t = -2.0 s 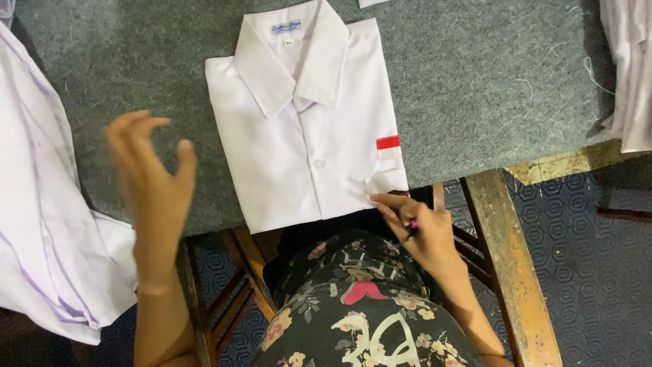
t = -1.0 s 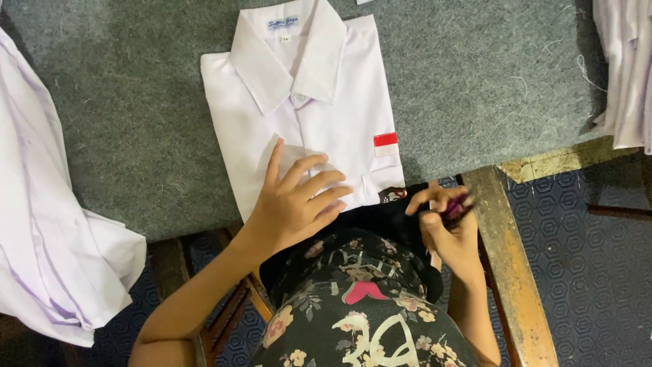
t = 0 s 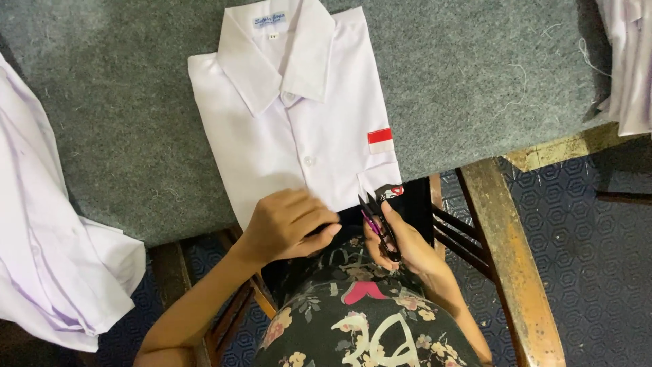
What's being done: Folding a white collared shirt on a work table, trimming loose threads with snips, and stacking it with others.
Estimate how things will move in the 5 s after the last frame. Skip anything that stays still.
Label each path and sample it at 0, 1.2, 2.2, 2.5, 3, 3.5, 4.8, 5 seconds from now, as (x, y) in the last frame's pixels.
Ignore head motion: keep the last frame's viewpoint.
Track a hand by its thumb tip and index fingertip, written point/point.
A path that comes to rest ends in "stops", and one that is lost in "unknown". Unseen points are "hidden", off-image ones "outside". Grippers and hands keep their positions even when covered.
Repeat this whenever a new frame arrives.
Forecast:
black and pink thread snips: (377, 223) (369, 224) (367, 224) (357, 233) (404, 222) (420, 202) (402, 174) (411, 169)
left hand: (340, 226)/(335, 222) (345, 195)/(352, 178) (343, 196)/(351, 178) (344, 196)/(352, 179) (348, 216)/(356, 204) (348, 207)/(343, 208) (351, 150)/(355, 153) (357, 191)/(348, 191)
right hand: (389, 202)/(376, 244) (378, 207)/(366, 243) (374, 207)/(366, 243) (362, 218)/(363, 261) (415, 212)/(393, 236) (406, 211)/(411, 185) (395, 186)/(396, 170) (401, 179)/(402, 164)

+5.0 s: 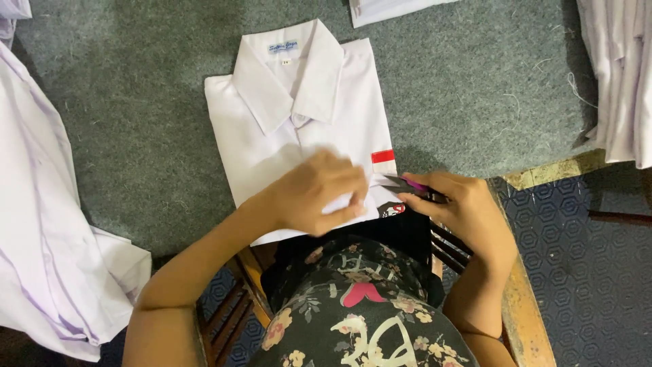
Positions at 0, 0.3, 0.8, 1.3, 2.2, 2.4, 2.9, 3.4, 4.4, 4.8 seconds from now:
black and pink thread snips: (414, 188) (413, 187) (403, 187) (402, 190) (395, 191) (394, 191) (393, 188) (393, 187) (465, 124) (470, 122)
left hand: (363, 207)/(354, 206) (341, 231)/(378, 208) (366, 184)/(356, 180) (360, 169)/(345, 176) (346, 170)/(337, 163) (344, 171)/(335, 164) (345, 171)/(336, 165) (345, 171)/(337, 163) (375, 208)/(391, 166) (358, 202)/(381, 171)
right hand: (404, 196)/(405, 182) (403, 197)/(406, 183) (397, 197)/(395, 180) (396, 203)/(393, 184) (386, 198)/(385, 190) (386, 198)/(382, 188) (385, 193)/(381, 183) (384, 191)/(379, 183) (449, 130)/(464, 111) (435, 156)/(428, 139)

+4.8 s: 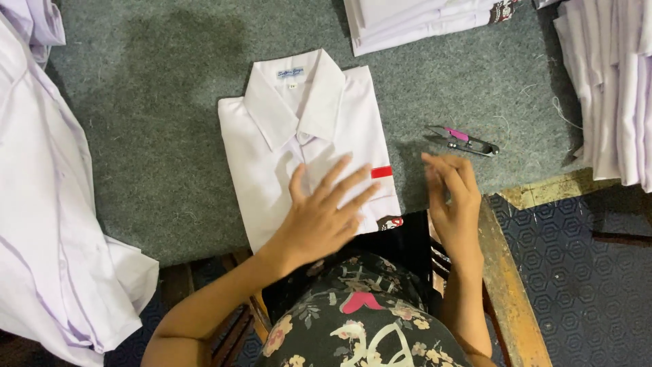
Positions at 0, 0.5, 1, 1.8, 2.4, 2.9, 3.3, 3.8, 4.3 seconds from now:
folded white collared shirt with flag patch: (309, 162) (309, 162) (309, 162) (309, 162) (309, 162) (309, 163) (313, 145) outside outside
left hand: (359, 214)/(380, 184) (345, 196)/(360, 165) (280, 185)/(284, 156) (240, 153)/(202, 124) (234, 154)/(228, 156) (227, 133)/(235, 137) (228, 106)/(220, 88) outside outside
right hand: (431, 171)/(423, 155) (401, 224)/(400, 223) (394, 223)/(406, 237) (358, 185)/(361, 146) (378, 184)/(372, 167) (358, 119)/(381, 123) (382, 96)/(387, 120) outside outside

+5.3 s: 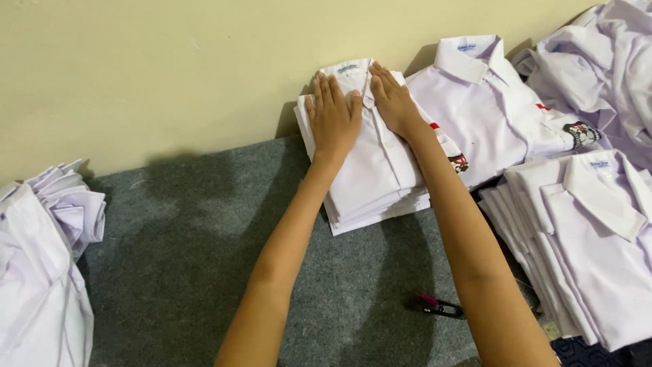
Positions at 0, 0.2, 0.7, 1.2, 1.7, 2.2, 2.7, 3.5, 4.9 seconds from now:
unbuttoned white collared shirt: hidden hidden hidden outside outside outside outside outside (341, 307)
left hand: (356, 93)/(330, 75) (356, 95)/(332, 81) (363, 151)/(340, 115) (296, 319)/(287, 283) (259, 366)/(249, 330) outside/(160, 351) outside outside outside
right hand: (375, 77)/(370, 66) (374, 75)/(367, 68) (370, 122)/(382, 93) (335, 265)/(336, 249) (297, 357)/(296, 321) (201, 365)/(192, 329) outside outside (254, 274)/(255, 246)

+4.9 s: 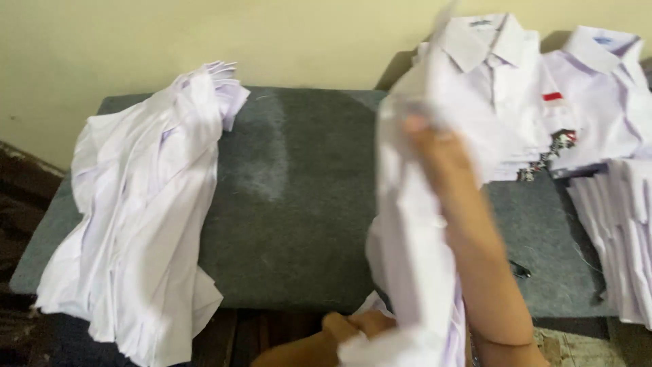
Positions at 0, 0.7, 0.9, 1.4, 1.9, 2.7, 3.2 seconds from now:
unbuttoned white collared shirt: (418, 224) (367, 265) (366, 264) (373, 246) (376, 308) (375, 278) (370, 287)
left hand: (350, 346)/(342, 352) (256, 267)/(283, 267) (285, 237)/(284, 237) (252, 199)/(250, 183) (165, 223)/(162, 201) (303, 198)/(297, 171) (301, 173)/(293, 178)
right hand: (410, 126)/(398, 122) (384, 204)/(375, 196) (437, 206)/(459, 180) (510, 228)/(496, 225) (630, 267)/(614, 271) (482, 222)/(487, 204) (398, 317)/(389, 297)

